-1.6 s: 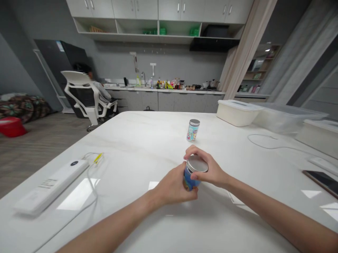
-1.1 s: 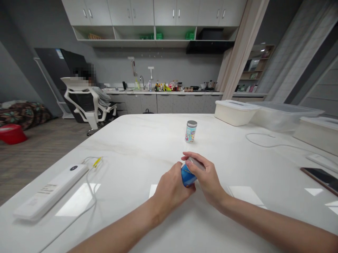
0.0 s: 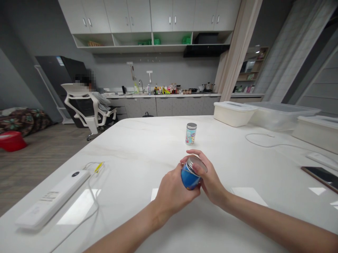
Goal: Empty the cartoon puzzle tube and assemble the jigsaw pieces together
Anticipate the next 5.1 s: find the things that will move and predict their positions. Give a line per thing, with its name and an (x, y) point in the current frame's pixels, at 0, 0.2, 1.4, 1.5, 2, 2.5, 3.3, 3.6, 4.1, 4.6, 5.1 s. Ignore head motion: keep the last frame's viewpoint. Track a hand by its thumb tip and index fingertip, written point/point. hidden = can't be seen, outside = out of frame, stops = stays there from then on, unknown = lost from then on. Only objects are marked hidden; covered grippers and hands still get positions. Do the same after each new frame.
blue puzzle tube with silver lid: (191, 174) (188, 168) (207, 136) stops
clear plastic puzzle tube: (191, 135) (191, 135) (191, 135) (191, 135) (185, 152) (188, 184) (197, 196) (199, 198) (196, 183) (188, 176) (189, 168)
silver screw lid: (192, 125) (192, 125) (192, 125) (192, 125) (186, 140) (187, 169) (205, 150) (199, 159) (206, 157) stops
SpongeBob picture sheet: (191, 136) (191, 136) (191, 136) (191, 136) (184, 154) (188, 186) (195, 201) (198, 198) (195, 183) (188, 179) (185, 170)
pile of jigsaw pieces: hidden hidden hidden hidden hidden hidden hidden (196, 195) (193, 183) hidden hidden
left hand: (195, 185)/(190, 170) (195, 180)/(188, 164) (191, 191)/(192, 181) (191, 190)/(192, 181) (186, 178)/(178, 162) (199, 190)/(191, 186) (205, 226)/(198, 202) (205, 219)/(203, 192) (199, 200)/(197, 180) (195, 201)/(192, 182) (192, 185)/(188, 165)
right hand: (189, 166)/(186, 155) (181, 176)/(182, 154) (192, 130)/(191, 120) (187, 130)/(187, 122) (180, 145)/(183, 138) (178, 170)/(188, 167) (203, 156)/(196, 142) (193, 162)/(195, 156) (199, 162)/(194, 155) (206, 162)/(200, 158) (199, 159)/(190, 162)

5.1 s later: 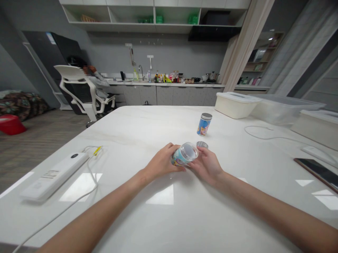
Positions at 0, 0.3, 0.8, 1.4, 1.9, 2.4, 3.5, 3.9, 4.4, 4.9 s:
clear plastic puzzle tube: (184, 155) (181, 155) (183, 157) (183, 155) (177, 150) (172, 148) (175, 146) (183, 150) stops
SpongeBob picture sheet: (181, 157) (180, 155) (183, 157) (183, 157) (178, 153) (172, 151) (173, 145) (180, 150) stops
pile of jigsaw pieces: hidden hidden hidden (192, 164) (190, 162) (185, 159) (186, 169) stops
left hand: (186, 172)/(184, 153) (174, 162)/(178, 145) (173, 151)/(182, 147) (175, 150)/(185, 148) (169, 148)/(182, 148) (164, 146)/(177, 145) (166, 145)/(172, 135) (178, 158)/(177, 146) (177, 156)/(177, 143) (177, 158)/(177, 147)
right hand: (196, 147)/(186, 150) (195, 147)/(179, 153) (193, 150)/(178, 151) (191, 152)/(178, 151) (189, 153)/(179, 151) (187, 153)/(182, 151) (188, 152)/(187, 148) (195, 149)/(196, 145) (195, 151)/(191, 144) (192, 149)/(190, 149)

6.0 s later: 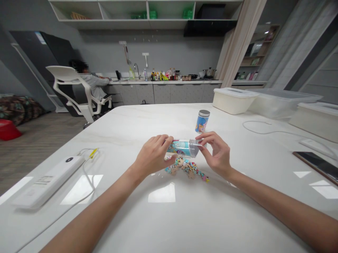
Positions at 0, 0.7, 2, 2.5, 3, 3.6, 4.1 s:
clear plastic puzzle tube: (181, 148) (149, 131) (144, 133) stops
SpongeBob picture sheet: (183, 148) (193, 138) (176, 142) (177, 146) (179, 147) (139, 185) (137, 186)
pile of jigsaw pieces: (186, 168) (186, 168) (186, 168) (186, 168) (186, 168) (186, 168) (180, 163)
left hand: (172, 153)/(174, 142) (153, 138)/(145, 136) (175, 148)/(165, 135) (168, 143)/(169, 143) (167, 142)/(161, 143) (144, 194)/(148, 179) (155, 201)/(149, 179)
right hand: (199, 145)/(200, 146) (204, 133)/(209, 135) (192, 155)/(192, 154) (189, 146)/(192, 148) (189, 148)/(197, 144) (156, 184)/(161, 168) (168, 170)/(169, 155)

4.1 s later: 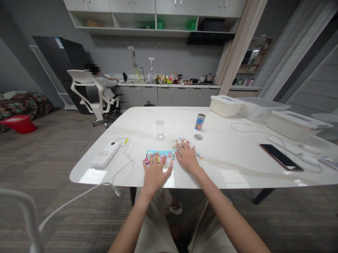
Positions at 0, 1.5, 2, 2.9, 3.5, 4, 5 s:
SpongeBob picture sheet: (159, 158) (162, 157) (163, 153) (158, 152) (158, 148) stops
pile of jigsaw pieces: (184, 147) (185, 140) (189, 142) (186, 139) stops
left hand: (170, 167)/(165, 157) (168, 167)/(167, 157) (176, 151)/(172, 150) (178, 154)/(177, 147) (180, 149)/(181, 148) (184, 153)/(184, 154) (185, 153)/(185, 153)
right hand: (176, 152)/(177, 144) (183, 149)/(182, 150) (193, 144)/(190, 141) (189, 149)/(186, 146) (196, 147)/(190, 144) (194, 148)/(188, 146) (190, 150)/(187, 151)

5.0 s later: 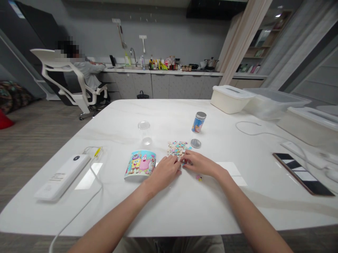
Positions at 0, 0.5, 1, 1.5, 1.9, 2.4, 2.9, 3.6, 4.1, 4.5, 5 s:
left hand: (178, 169)/(178, 169) (175, 167)/(178, 171) (177, 167)/(179, 167) (178, 169)/(179, 170) (186, 173)/(175, 177) (171, 196)/(162, 175) (170, 167)/(170, 174) (183, 170)/(182, 165) (182, 167)/(184, 159) (174, 161)/(177, 161) (172, 166)/(177, 161)
right hand: (185, 165)/(180, 165) (191, 155)/(188, 157) (192, 159)/(190, 158) (196, 156)/(192, 157) (196, 157)/(189, 156) (193, 156)/(188, 157) (184, 158)/(181, 156) (192, 151)/(189, 153) (184, 156)/(184, 157) (186, 156)/(185, 158) (188, 155)/(185, 157)

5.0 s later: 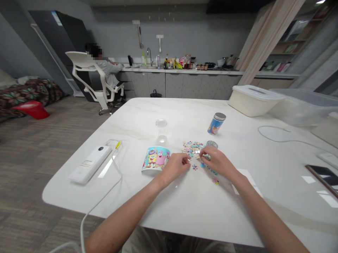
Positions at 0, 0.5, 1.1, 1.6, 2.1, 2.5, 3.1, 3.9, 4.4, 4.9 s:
SpongeBob picture sheet: (156, 160) (156, 160) (156, 160) (156, 160) (156, 160) (156, 160) (150, 159) (176, 166) (174, 158) (156, 160)
pile of jigsaw pieces: (195, 151) (194, 151) (194, 152) (194, 152) (194, 152) (194, 152) (197, 155) (206, 152) (206, 152) (194, 155)
left hand: (187, 165)/(192, 161) (184, 165)/(188, 162) (188, 169)/(191, 165) (186, 163)/(185, 162) (185, 162)/(184, 163) (184, 161)/(184, 160) (175, 150)/(168, 145) (178, 156)/(173, 154) (169, 156)/(166, 150) (149, 159)/(147, 151)
right hand: (204, 157)/(201, 158) (201, 160)/(196, 163) (200, 161)/(195, 161) (199, 158)/(198, 158) (204, 158)/(202, 160) (202, 159)/(199, 161) (208, 151)/(204, 153) (186, 158)/(187, 156) (186, 158)/(188, 154) (200, 155)/(197, 153)

